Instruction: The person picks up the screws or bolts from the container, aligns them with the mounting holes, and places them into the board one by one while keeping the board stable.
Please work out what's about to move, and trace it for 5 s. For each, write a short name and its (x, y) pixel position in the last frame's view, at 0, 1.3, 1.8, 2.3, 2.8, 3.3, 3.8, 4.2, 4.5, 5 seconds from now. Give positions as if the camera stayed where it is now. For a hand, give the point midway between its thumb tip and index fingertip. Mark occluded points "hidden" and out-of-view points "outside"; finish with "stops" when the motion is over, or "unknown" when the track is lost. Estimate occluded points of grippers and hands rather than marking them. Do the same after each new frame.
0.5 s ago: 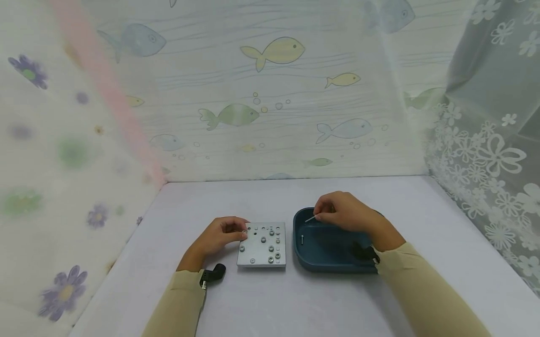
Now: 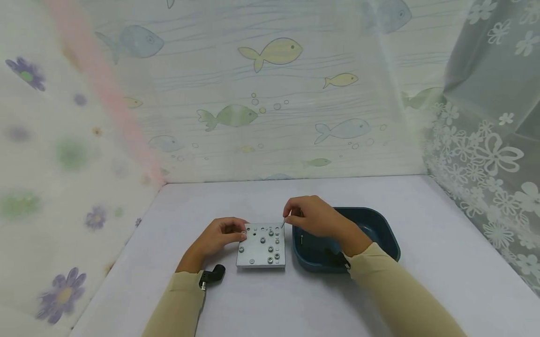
small silver screw: (283, 224) (254, 230) stops
right hand: (283, 220) (251, 228) (252, 231) (252, 234) (265, 221) (290, 223) (303, 232) (303, 237) (306, 241) (307, 241)

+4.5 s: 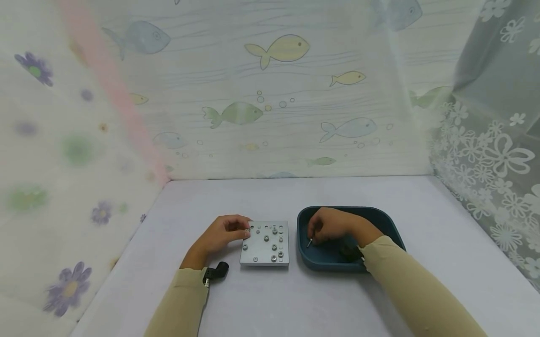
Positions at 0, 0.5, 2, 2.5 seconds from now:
small silver screw: (310, 242) (311, 242) (248, 230) (248, 230)
right hand: (310, 240) (311, 240) (278, 219) (278, 222)

